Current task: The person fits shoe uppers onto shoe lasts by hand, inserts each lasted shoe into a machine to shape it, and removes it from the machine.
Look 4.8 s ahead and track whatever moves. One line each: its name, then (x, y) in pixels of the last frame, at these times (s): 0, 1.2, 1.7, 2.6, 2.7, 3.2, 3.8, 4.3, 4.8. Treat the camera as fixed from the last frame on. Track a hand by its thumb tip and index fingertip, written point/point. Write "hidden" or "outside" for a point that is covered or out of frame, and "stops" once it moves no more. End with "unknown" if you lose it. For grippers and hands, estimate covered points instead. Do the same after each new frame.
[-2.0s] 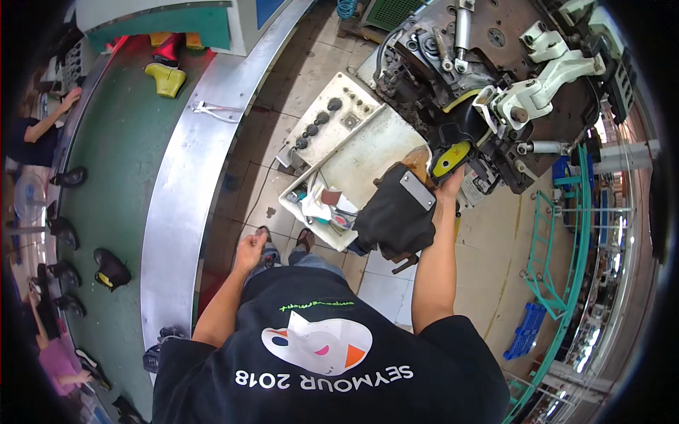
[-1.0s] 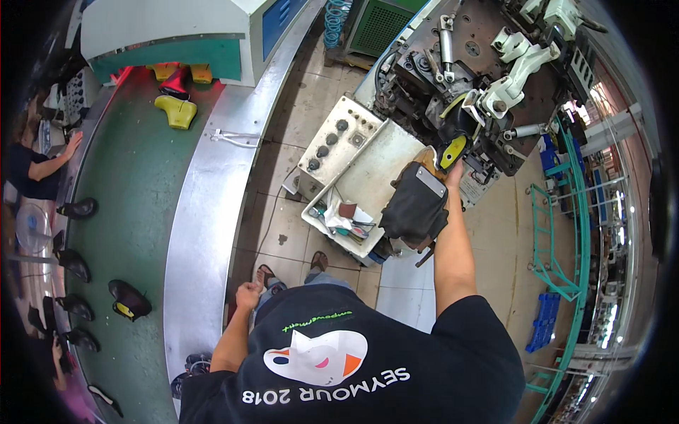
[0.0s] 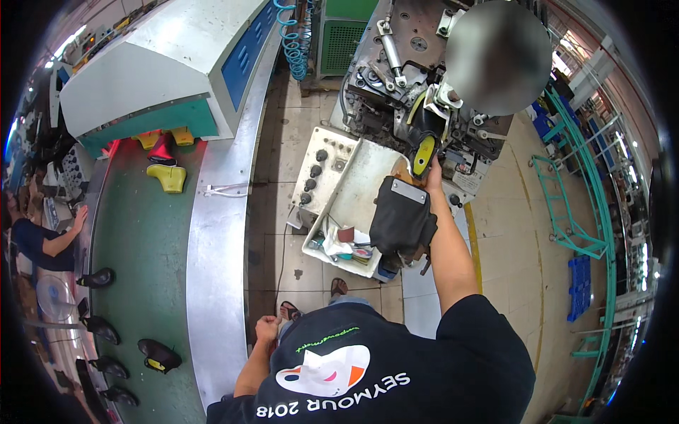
black ankle boot on yellow last: (425, 141) (424, 142) (391, 149) (182, 278) (184, 277) (174, 284) (154, 323) (153, 330) (153, 330)
yellow shoe last: (167, 177) (167, 177) (167, 177) (167, 177) (167, 177) (167, 177) (167, 177) (173, 193) (180, 226)
left hand: (286, 319)/(281, 321) (290, 314)/(281, 316) (278, 301)/(273, 300) (205, 266)/(203, 268) (202, 266)/(201, 270) (196, 273)/(199, 279) (187, 322)/(184, 334) (248, 316)/(229, 327) (224, 296)/(214, 306)
right hand: (441, 151)/(426, 148) (442, 149)/(428, 144) (420, 153)/(400, 155) (222, 268)/(234, 278) (223, 264)/(238, 258) (190, 255)/(205, 264) (246, 241)/(254, 236) (194, 200)/(194, 169) (187, 213)/(199, 223)

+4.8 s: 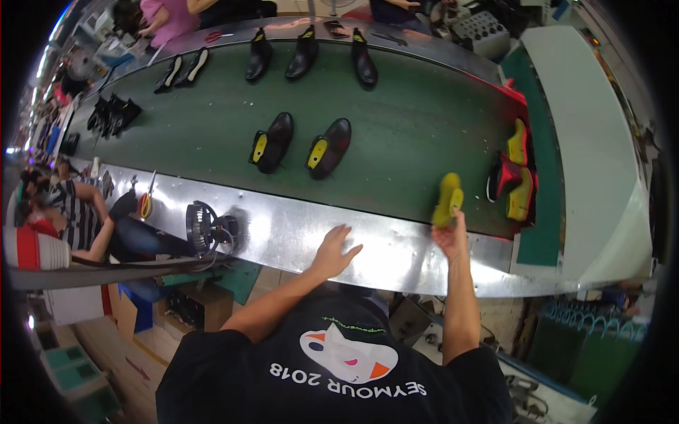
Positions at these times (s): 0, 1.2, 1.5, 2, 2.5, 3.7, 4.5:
yellow shoe last: (448, 200) (375, 265) (370, 269) (370, 270) (395, 287) (375, 290) (397, 270)
black leather boot upper: (503, 177) (503, 177) (503, 177) (489, 183) (438, 240) (383, 262) (394, 266)
left hand: (365, 248)/(354, 227) (385, 241)/(378, 238) (380, 247)/(374, 238) (385, 250)/(378, 229) (442, 222)/(437, 219) (395, 233)/(385, 228) (406, 225)/(394, 230)
right hand: (460, 211)/(444, 218) (364, 303)/(375, 299) (440, 253)/(449, 249) (469, 206)/(486, 202) (448, 289)/(443, 281) (387, 289)/(383, 285) (410, 298)/(400, 302)

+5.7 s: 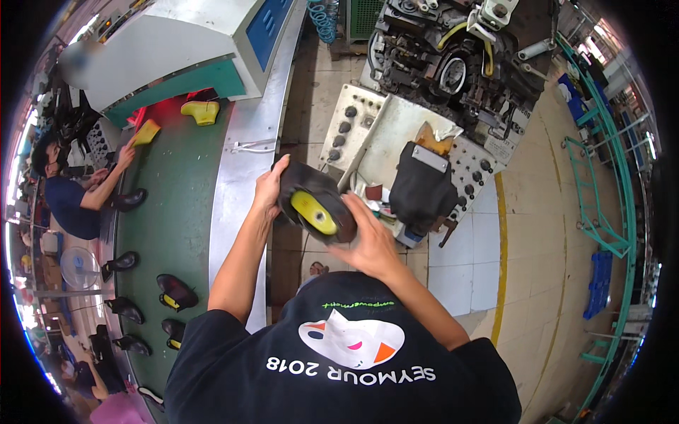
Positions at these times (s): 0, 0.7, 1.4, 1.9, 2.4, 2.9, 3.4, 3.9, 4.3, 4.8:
yellow shoe last: (313, 212) (424, 252) (455, 114) (459, 109) (452, 118) (443, 123) (445, 123) stops
black leather boot upper: (314, 201) (426, 192) (454, 94) (455, 91) (451, 96) stops
left hand: (293, 159)/(299, 168) (462, 143)/(447, 146) (451, 71)/(456, 89) (451, 67)/(449, 83) (449, 70)/(450, 90) (432, 90)/(441, 98) (449, 74)/(452, 95) (446, 74)/(448, 100) (446, 71)/(447, 98) (399, 142)/(396, 162)
right hand: (341, 245)/(358, 198) (451, 186)/(439, 182) (478, 93)/(463, 93) (476, 90)/(462, 93) (478, 92)/(463, 93) (469, 111)/(460, 112) (473, 99)/(457, 100) (476, 98)/(459, 101) (477, 96)/(460, 100) (471, 116)/(460, 120)

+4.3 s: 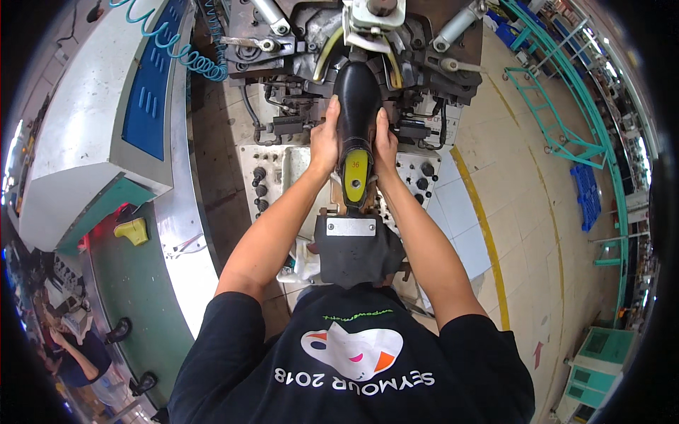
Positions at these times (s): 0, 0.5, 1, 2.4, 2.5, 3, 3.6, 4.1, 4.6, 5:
yellow shoe last: (355, 175) (358, 159) (352, 159) (361, 150) (359, 149) (359, 150) (357, 155) (361, 159) (354, 125) (241, 216)
black leather boot upper: (356, 125) (357, 129) (352, 130) (359, 129) (357, 127) (357, 127) (356, 131) (357, 136) (349, 160) (245, 264)
left hand: (339, 101)/(354, 125) (319, 198)/(327, 213) (332, 173)/(327, 159) (293, 330)/(294, 338) (292, 327)/(293, 334) (295, 329)/(296, 335) (303, 328)/(304, 333) (309, 329)/(308, 332) (290, 324)/(291, 323) (264, 339)/(235, 308)
right hand: (389, 112)/(371, 120) (389, 140)/(378, 144) (381, 134)/(357, 139) (388, 129)/(366, 126) (383, 128)/(362, 127) (383, 128)/(361, 130) (382, 133)/(360, 133) (384, 136)/(364, 137) (391, 132)/(371, 130) (276, 258)/(258, 267)

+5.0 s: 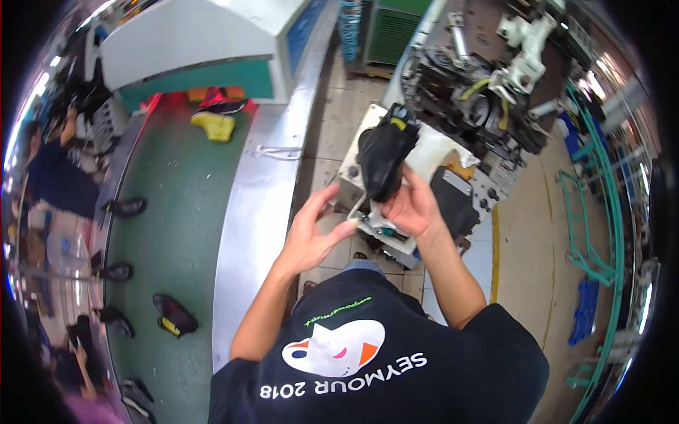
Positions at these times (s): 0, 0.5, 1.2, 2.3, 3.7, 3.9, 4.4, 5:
yellow shoe last: (398, 124) hidden hidden hidden (172, 290) (172, 290) (172, 290) (175, 295)
black leather boot upper: (384, 155) (238, 247) (236, 265) (244, 227) (172, 283) stops
yellow shoe last: (214, 126) (214, 126) (214, 126) (214, 126) (214, 126) (214, 126) (217, 142) (243, 186)
left hand: (358, 226)/(341, 191) (240, 237)/(240, 238) (235, 246)/(238, 253) (263, 234)/(235, 227) (279, 277)/(254, 278) (282, 281)/(259, 280) (242, 289)/(227, 297) (199, 292)/(195, 303)
right hand: (410, 164)/(388, 165) (256, 233)/(274, 233) (229, 236)/(240, 245) (232, 207)/(241, 209) (295, 197)/(299, 192) (262, 161)/(264, 145) (236, 154)/(234, 125) (263, 169)/(266, 184)

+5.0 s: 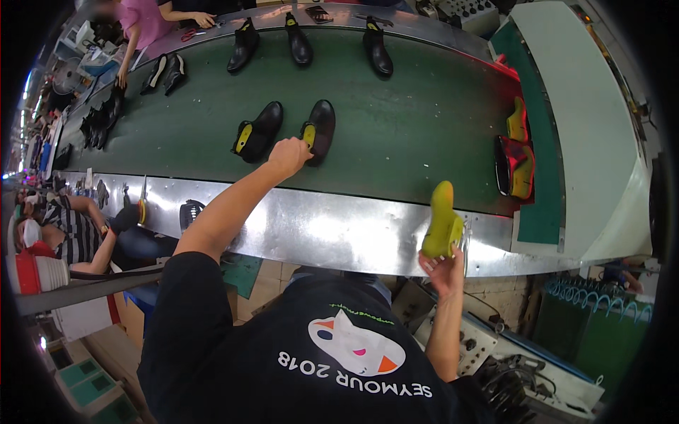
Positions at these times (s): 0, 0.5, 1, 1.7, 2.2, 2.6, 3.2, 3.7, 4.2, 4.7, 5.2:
yellow shoe last: (442, 220) (386, 257) (359, 238) (394, 257) (379, 256) (388, 258) (396, 255) (403, 253) (377, 281) (383, 277) (380, 257)
black leather boot upper: (507, 162) (507, 162) (507, 162) (507, 162) (507, 162) (492, 162) (422, 273) (378, 304) (390, 251) (393, 247) (391, 253)
left hand: (317, 158)/(303, 152) (329, 169)/(310, 152) (372, 188)/(372, 195) (409, 220)/(400, 218) (391, 234)/(384, 223) (418, 225)/(419, 201) (424, 233)/(423, 231) (374, 273)/(374, 271) (401, 224)/(393, 219) (409, 219)/(393, 213) (406, 205)/(397, 212)
right hand: (460, 244)/(442, 240) (397, 291)/(384, 281) (356, 296)/(383, 265) (380, 291)/(393, 284) (463, 231)/(472, 232) (498, 185)/(497, 191) (421, 294)/(403, 281) (391, 320)/(377, 305) (397, 272)/(389, 262) (393, 273)/(390, 267) (400, 294)/(389, 290)

